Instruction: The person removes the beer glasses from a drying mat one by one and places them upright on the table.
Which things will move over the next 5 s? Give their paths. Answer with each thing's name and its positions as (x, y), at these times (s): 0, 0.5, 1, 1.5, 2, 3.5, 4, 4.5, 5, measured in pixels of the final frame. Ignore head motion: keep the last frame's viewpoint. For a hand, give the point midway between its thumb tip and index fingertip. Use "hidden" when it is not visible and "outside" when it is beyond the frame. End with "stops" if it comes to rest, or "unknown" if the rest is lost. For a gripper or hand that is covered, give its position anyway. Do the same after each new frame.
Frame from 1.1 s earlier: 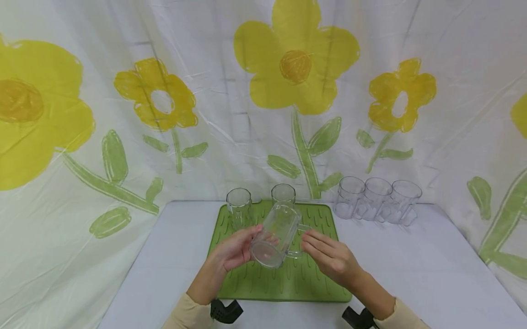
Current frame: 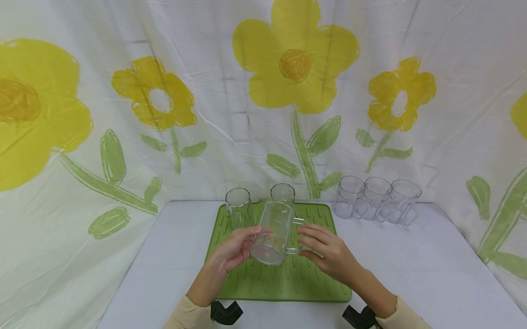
clear glass beer mug: (273, 233) (271, 230) (271, 232) (275, 240) (279, 247) (282, 248) (282, 247) (284, 243) (288, 235)
left hand: (264, 231) (259, 229) (261, 232) (265, 240) (268, 247) stops
right hand: (294, 248) (295, 241) (304, 229) (304, 226) (303, 234) (305, 235) (306, 233) (310, 231) (313, 228)

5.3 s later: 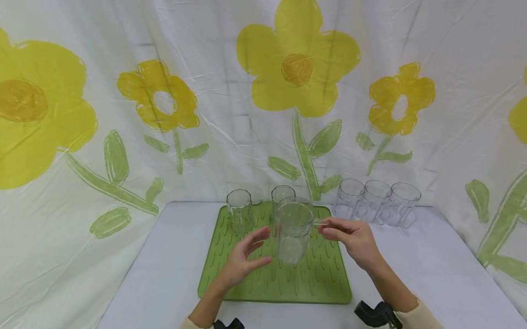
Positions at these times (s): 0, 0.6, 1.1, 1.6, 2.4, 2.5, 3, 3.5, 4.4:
clear glass beer mug: (293, 231) (308, 222) (322, 217) (334, 215) (350, 214) (351, 215) (355, 220) (357, 222) (358, 223)
left hand: (267, 243) (249, 245) (238, 251) (230, 256) (219, 261) (218, 262) (214, 268) (211, 274) (209, 279)
right hand: (319, 227) (335, 224) (347, 224) (358, 225) (370, 226) (371, 227) (372, 230) (374, 233) (374, 236)

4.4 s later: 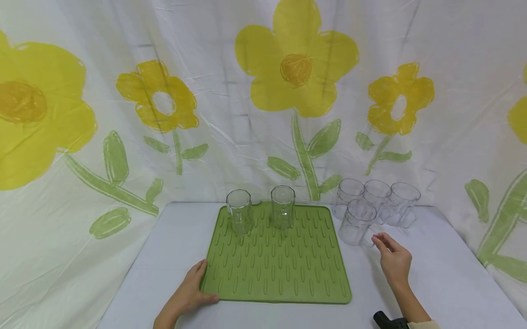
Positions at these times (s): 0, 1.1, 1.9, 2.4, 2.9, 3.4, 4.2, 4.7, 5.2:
right hand: (374, 236) (383, 227) (368, 204) (333, 202) (311, 209) (294, 216) (277, 223) (279, 221) (289, 219)

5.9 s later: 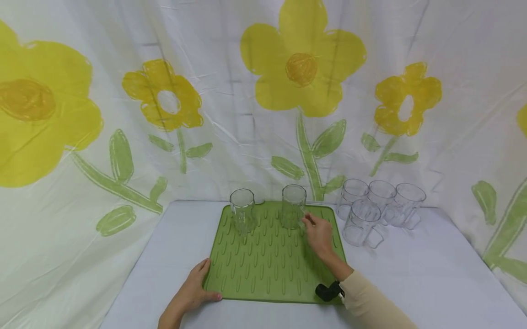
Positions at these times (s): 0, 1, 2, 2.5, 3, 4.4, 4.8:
clear glass beer mug: (293, 207) (297, 203) (302, 201) (302, 200) (303, 201) (300, 223) (299, 225)
right hand: (300, 217) (307, 210) (316, 208) (317, 208) (318, 211) (317, 235) (317, 236)

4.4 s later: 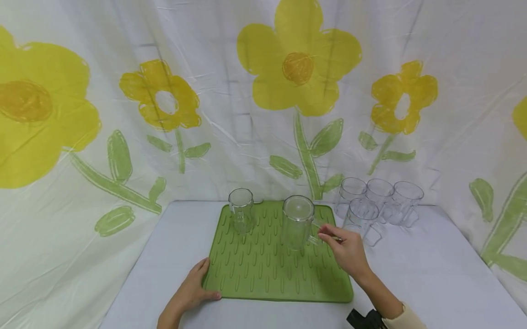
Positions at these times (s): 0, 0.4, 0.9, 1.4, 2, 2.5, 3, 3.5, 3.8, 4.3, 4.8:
clear glass beer mug: (297, 222) (297, 224) (296, 222) (295, 220) (295, 216) (291, 219) (288, 224) (286, 227) (284, 229) (282, 232) (279, 239)
right hand: (315, 233) (315, 235) (315, 234) (316, 232) (316, 228) (315, 233) (313, 237) (311, 240) (309, 243) (305, 247) (301, 253)

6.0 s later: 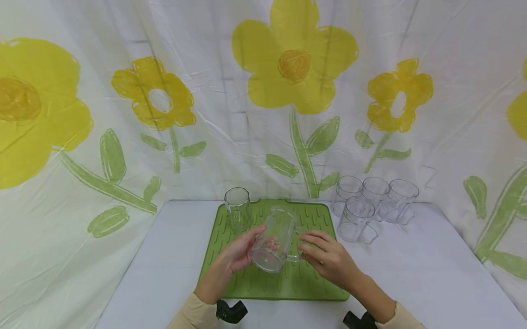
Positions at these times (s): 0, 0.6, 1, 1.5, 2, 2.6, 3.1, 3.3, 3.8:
clear glass beer mug: (274, 239) (273, 237) (272, 234) (273, 234) (275, 239) (279, 246) (282, 248) stops
left hand: (266, 230) (266, 233) (265, 232) (266, 230) (266, 233) (270, 242) (273, 246) stops
right hand: (295, 254) (293, 253) (293, 247) (297, 236) (302, 230) (305, 228) (304, 233) stops

